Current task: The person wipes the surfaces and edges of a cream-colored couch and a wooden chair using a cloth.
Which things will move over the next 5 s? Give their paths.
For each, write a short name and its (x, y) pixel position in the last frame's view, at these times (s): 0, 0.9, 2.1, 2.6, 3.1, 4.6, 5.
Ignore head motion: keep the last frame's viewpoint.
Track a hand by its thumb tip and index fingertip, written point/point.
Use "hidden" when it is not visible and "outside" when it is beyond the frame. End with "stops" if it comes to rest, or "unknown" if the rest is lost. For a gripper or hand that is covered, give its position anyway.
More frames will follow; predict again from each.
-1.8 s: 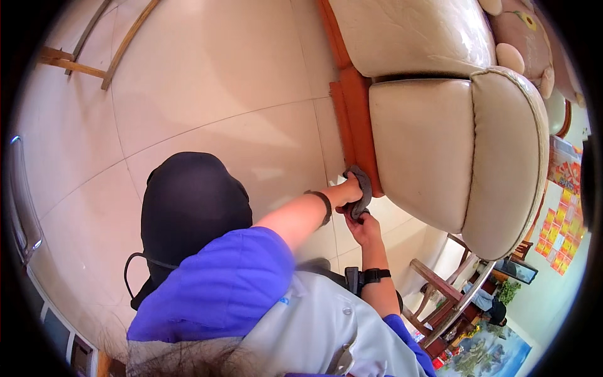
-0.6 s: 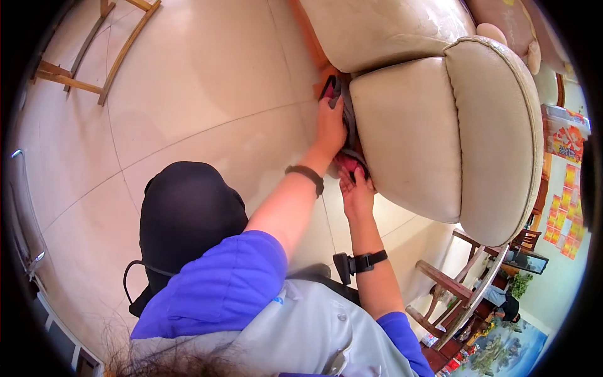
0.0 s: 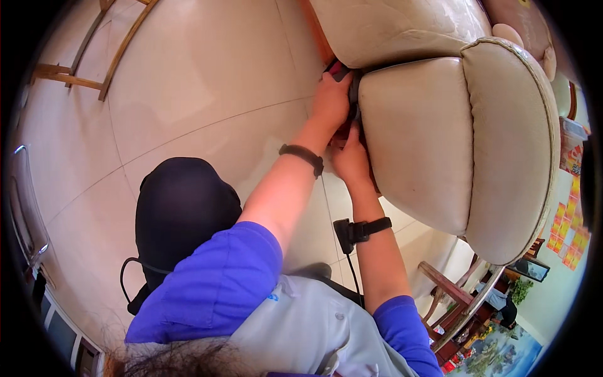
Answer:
gray and pink cleaning cloth: (351, 102) (353, 117) (373, 177) (383, 163) (397, 156) (334, 170) (346, 178)
left hand: (342, 87)/(350, 72) (348, 119)/(344, 95) (375, 198)/(379, 174) (377, 186)/(388, 174) (376, 175)/(377, 165) (322, 142)/(323, 139) (326, 148)/(328, 150)
right hand: (336, 140)/(356, 118) (346, 147)/(360, 145) (395, 156)/(385, 152) (401, 143)/(397, 140) (426, 141)/(431, 136) (358, 173)/(364, 166) (375, 175)/(375, 167)

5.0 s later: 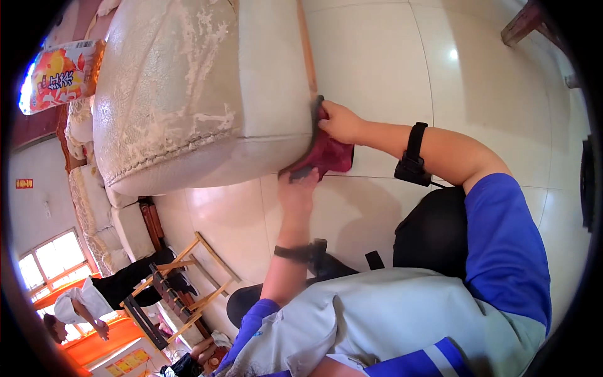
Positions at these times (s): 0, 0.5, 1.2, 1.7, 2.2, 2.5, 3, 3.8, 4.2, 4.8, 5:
gray and pink cleaning cloth: (324, 152) (270, 152) (317, 103) (368, 98) (375, 74) (370, 58) (330, 83) (309, 75) (316, 106) (313, 81) (318, 108)
left hand: (286, 172)/(296, 164) (259, 178)/(256, 157) (312, 163)/(294, 137) (358, 129)/(360, 123) (378, 121)/(379, 120) (363, 114)/(359, 117) (332, 105)/(318, 107) (318, 94)/(308, 82) (314, 115)/(300, 104) (322, 104)/(303, 93) (326, 136)/(307, 125)
right hand: (322, 124)/(321, 115) (290, 138)/(285, 115) (326, 66)/(309, 55) (333, 39)/(333, 51) (362, 8)/(351, 7) (366, 21)/(341, 10) (328, 54)/(327, 54) (300, 57)/(299, 59) (297, 83)/(301, 92) (292, 46)/(300, 45) (298, 73)/(306, 72)

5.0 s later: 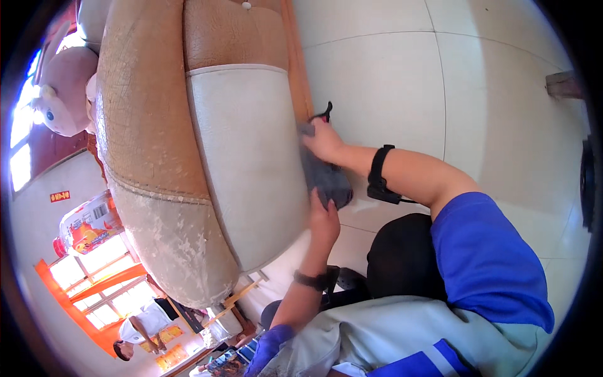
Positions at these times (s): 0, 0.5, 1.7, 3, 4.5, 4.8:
gray and pink cleaning cloth: (323, 171) (324, 145) (337, 167) (257, 173) (254, 190) (265, 155)
left hand: (329, 201)/(313, 187) (324, 170)/(310, 156) (335, 184)/(322, 169) (270, 204)/(249, 183) (282, 227)/(273, 216) (287, 192)/(273, 179)
right hand: (302, 134)/(312, 126) (301, 116)/(310, 102) (318, 129)/(313, 118) (242, 137)/(221, 111) (263, 193)/(234, 187) (257, 131)/(233, 111)

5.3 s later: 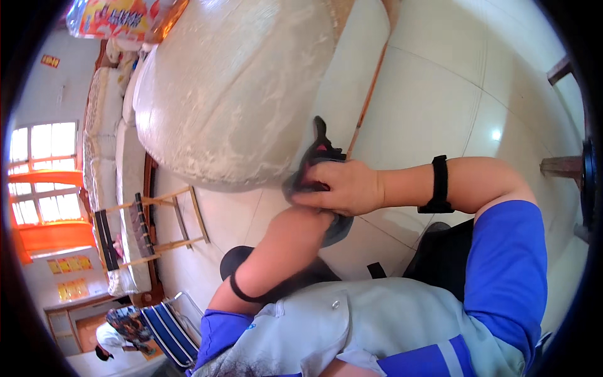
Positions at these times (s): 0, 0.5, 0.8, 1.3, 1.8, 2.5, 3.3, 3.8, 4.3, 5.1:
gray and pink cleaning cloth: (313, 174) (268, 180) (286, 189) (251, 132) (212, 129) (185, 120) (180, 128) (268, 153) (225, 138) (259, 143)
left hand: (313, 230)/(325, 221) (233, 167)/(220, 150) (279, 192)/(269, 164) (280, 173)/(262, 159) (251, 132)/(189, 116) (205, 119)/(171, 114) (204, 113)/(165, 117) (299, 158)/(254, 131) (245, 132)/(196, 128) (281, 156)/(238, 133)
right hand: (322, 205)/(296, 201) (315, 198)/(283, 187) (294, 210)/(279, 205) (315, 152)/(263, 139) (250, 137)/(203, 149) (239, 156)/(194, 153) (219, 157)/(186, 158) (311, 218)/(256, 189) (253, 178)/(218, 153) (299, 185)/(277, 161)

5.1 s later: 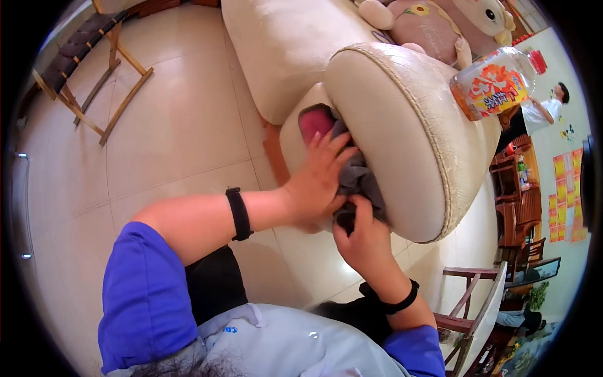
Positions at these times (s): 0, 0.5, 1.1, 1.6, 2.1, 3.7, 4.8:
gray and pink cleaning cloth: (351, 170) (340, 162) (356, 200) (329, 151) (313, 165) (321, 207) (343, 189)
left hand: (345, 191)/(353, 148) (329, 153)/(324, 107) (348, 236)/(361, 187) (320, 151)/(313, 104) (297, 140)/(296, 134) (310, 225)/(326, 197) (337, 199)/(329, 162)
right hand: (340, 223)/(352, 196) (333, 224)/(341, 196) (355, 244)/(360, 242) (311, 210)/(319, 188) (317, 219)/(316, 194) (320, 247)/(317, 241) (349, 246)/(362, 221)

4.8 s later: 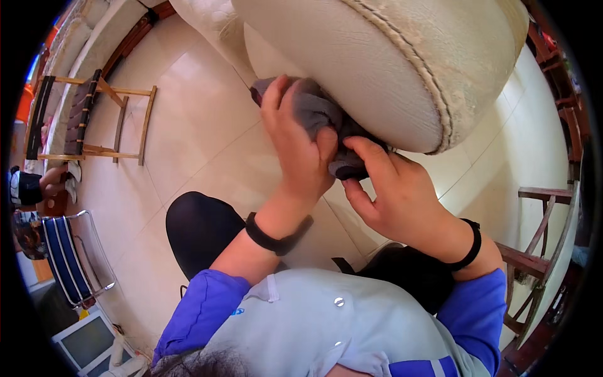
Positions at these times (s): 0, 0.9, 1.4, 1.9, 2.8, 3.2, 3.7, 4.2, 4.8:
gray and pink cleaning cloth: (318, 115) (317, 121) (315, 120) (312, 83) (293, 122) (249, 162) (357, 184) hidden hidden
left hand: (321, 128)/(293, 91) (305, 114)/(310, 105) (293, 101)/(307, 101) (299, 65)/(292, 51) (320, 124)/(267, 51) (295, 183)/(270, 140) (329, 176)/(324, 162) unknown
right hand: (352, 182)/(353, 147) (333, 176)/(328, 147) (318, 166)/(313, 129) (345, 160)/(340, 116) (392, 241)/(386, 222) (376, 239)/(392, 228) (417, 244)/(430, 222) unknown

